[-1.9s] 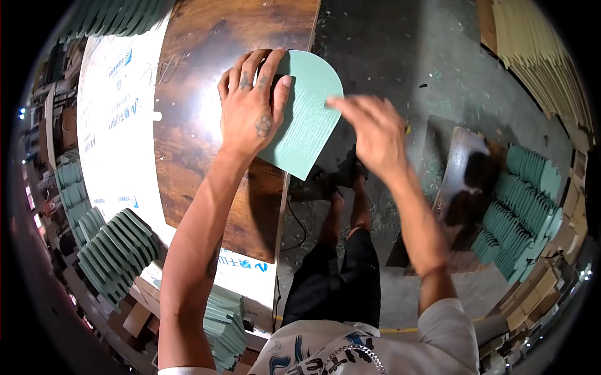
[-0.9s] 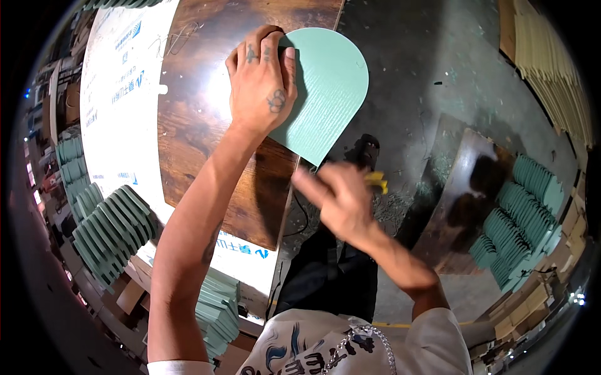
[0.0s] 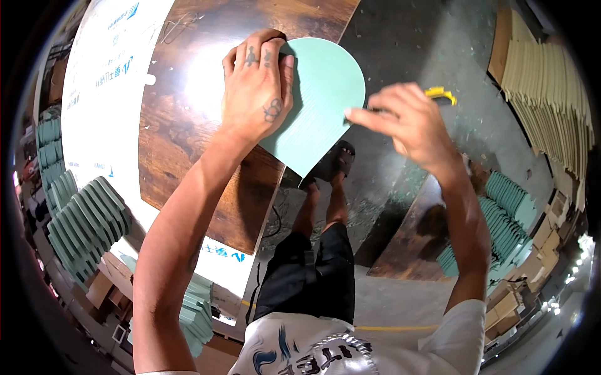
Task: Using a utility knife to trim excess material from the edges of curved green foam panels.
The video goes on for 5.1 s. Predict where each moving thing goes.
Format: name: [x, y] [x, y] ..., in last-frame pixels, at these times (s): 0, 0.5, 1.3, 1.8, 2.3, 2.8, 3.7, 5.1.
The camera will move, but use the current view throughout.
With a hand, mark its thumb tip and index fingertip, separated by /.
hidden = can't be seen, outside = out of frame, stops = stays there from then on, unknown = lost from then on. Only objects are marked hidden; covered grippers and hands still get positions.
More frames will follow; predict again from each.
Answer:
green arch-shaped foam panel: [309, 101] [311, 102] [315, 99] [311, 100] [312, 99] [296, 110] [302, 105] [297, 116]
black and yellow utility knife: [411, 102] [396, 144] [396, 127] [376, 156] [327, 189] [366, 154] [321, 215] [350, 63]
left hand: [289, 59]/[282, 40] [291, 58]/[285, 40] [293, 56]/[286, 37] [296, 59]/[289, 38] [292, 56]/[286, 40] [297, 74]/[275, 30] [289, 76]/[246, 60] [296, 67]/[289, 57]
right hand: [385, 109]/[347, 115] [377, 141]/[339, 141] [372, 117]/[353, 86] [352, 143]/[340, 115] [299, 196]/[286, 184] [351, 121]/[347, 111] [315, 180]/[308, 176] [342, 57]/[334, 40]

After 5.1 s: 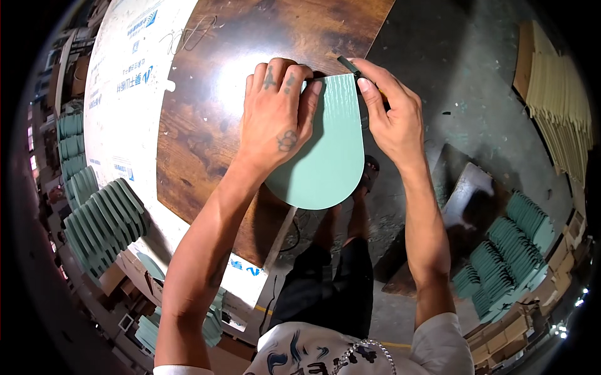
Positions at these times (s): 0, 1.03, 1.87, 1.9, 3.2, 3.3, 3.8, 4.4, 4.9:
green arch-shaped foam panel: [316, 141] [315, 141] [317, 143] [314, 143] [315, 136] [313, 135] [310, 131] [306, 129] [305, 129]
black and yellow utility knife: [371, 86] [385, 108] [387, 145] [383, 157] [390, 142] [382, 188] [403, 116] [384, 165] [343, 205]
left hand: [315, 88]/[308, 77] [313, 86]/[305, 77] [310, 84]/[302, 75] [308, 84]/[301, 76] [290, 86]/[296, 64] [289, 87]/[295, 65] [290, 93]/[277, 75] [286, 91]/[268, 78] [284, 89]/[269, 77]
right hand: [362, 79]/[354, 60] [370, 107]/[337, 90] [372, 145]/[343, 132] [369, 151]/[341, 140] [382, 140]/[358, 115] [372, 182]/[350, 163] [384, 109]/[347, 91] [371, 157]/[358, 132] [317, 198]/[304, 180]

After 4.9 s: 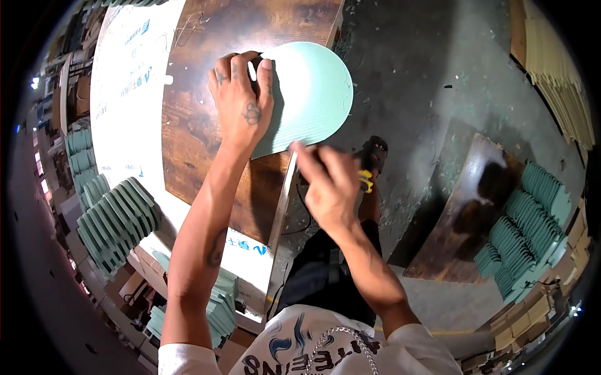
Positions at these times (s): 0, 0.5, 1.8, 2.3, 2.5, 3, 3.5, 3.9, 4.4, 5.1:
green arch-shaped foam panel: [294, 97] [301, 121] [388, 215] [429, 183] [432, 185] [432, 198] [434, 196] [334, 192] [257, 104] [262, 116]
black and yellow utility knife: [340, 167] [344, 173] [453, 230] [481, 214] [485, 215] [493, 218] [454, 235] [413, 248] [394, 252] [374, 242]
left hand: [268, 63]/[254, 56] [260, 93]/[247, 94] [431, 148]/[398, 150] [392, 191]/[388, 189] [393, 213]/[390, 200] [397, 192]/[393, 189] [390, 213]/[395, 181] [261, 127]/[267, 171] [275, 43]/[262, 20] [318, 125]/[274, 61]
right hand: [315, 165]/[296, 143] [327, 137]/[330, 148] [432, 210]/[420, 209] [473, 194]/[450, 168] [478, 194]/[456, 163] [483, 202]/[455, 175] [486, 204]/[465, 174] [400, 250]/[385, 234] [409, 209]/[385, 214] [372, 234]/[367, 231]

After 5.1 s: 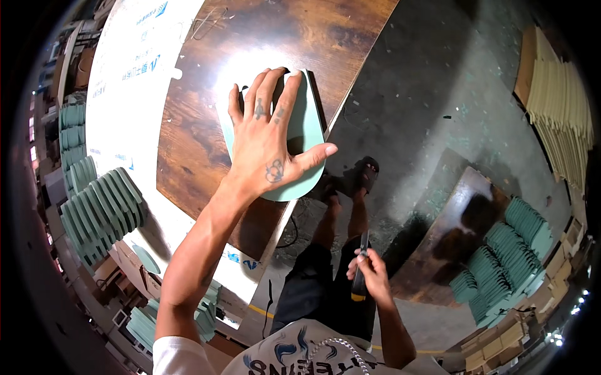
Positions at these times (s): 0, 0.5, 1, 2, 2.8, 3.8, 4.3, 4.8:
green arch-shaped foam panel: [277, 133] [291, 153] [291, 150] [289, 151] [291, 150] [287, 151] [304, 160] [295, 160]
black and yellow utility knife: [362, 264] [363, 153] [359, 159] [331, 215] [368, 181] [354, 216] [377, 128] [368, 181]
left hand: [333, 151]/[299, 76] [312, 120]/[307, 90] [278, 97]/[290, 87] [281, 96]/[291, 84] [283, 92]/[285, 87] [281, 97]/[285, 86] [299, 150]/[290, 99] [279, 133]/[259, 102]
right hand: [360, 256]/[355, 253] [354, 152]/[343, 125] [354, 157]/[324, 137] [317, 219]/[293, 211] [348, 179]/[313, 161] [322, 208]/[337, 177] [342, 122]/[343, 109] [332, 166]/[345, 145]

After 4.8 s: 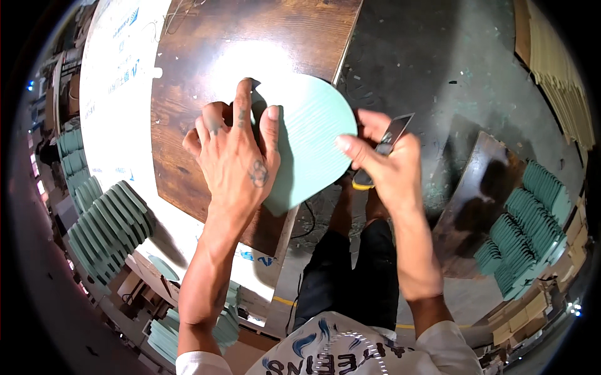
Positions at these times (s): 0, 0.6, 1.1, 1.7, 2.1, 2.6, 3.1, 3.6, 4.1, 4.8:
green arch-shaped foam panel: [296, 141] [302, 135] [302, 132] [300, 133] [303, 130] [318, 129] [247, 122] [251, 104] [270, 87] [276, 86]
black and yellow utility knife: [381, 153] [364, 195] [377, 144] [359, 186] [327, 211] [339, 217] [318, 245] [392, 270] [369, 189] [369, 167]
left hand: [273, 113]/[246, 84] [268, 107]/[251, 83] [267, 105]/[248, 79] [264, 104]/[244, 80] [272, 101]/[248, 78] [308, 131]/[279, 90] [209, 166]/[199, 144] [224, 122]/[200, 110] [253, 66]/[222, 51] [246, 70]/[220, 57]
right hand: [338, 140]/[350, 116] [327, 181]/[332, 171] [364, 112]/[351, 124] [333, 172]/[333, 172] [295, 219]/[301, 199] [334, 185]/[331, 180] [307, 226]/[294, 182] [374, 273]/[387, 250] [362, 210]/[376, 174] [371, 198]/[380, 168]

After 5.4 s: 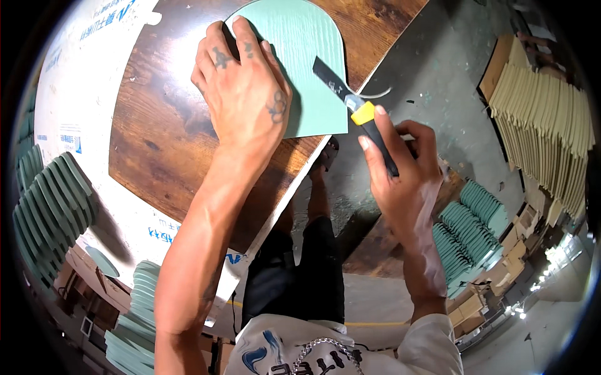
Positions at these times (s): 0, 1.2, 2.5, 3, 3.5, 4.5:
green arch-shaped foam panel: [291, 71] [274, 59] [249, 52] [260, 46] [244, 43] [242, 68]
black and yellow utility knife: [362, 113] [360, 72] [357, 39] [335, 9] outside outside
left hand: [266, 46]/[240, 21] [246, 43]/[213, 27] [217, 38]/[171, 54] [221, 38]/[178, 51] [226, 37]/[180, 50] [235, 50]/[184, 55]
right hand: [364, 145]/[377, 113] [365, 104]/[374, 69] [378, 65]/[371, 36] [356, 24]/outside outside [263, 2]/outside

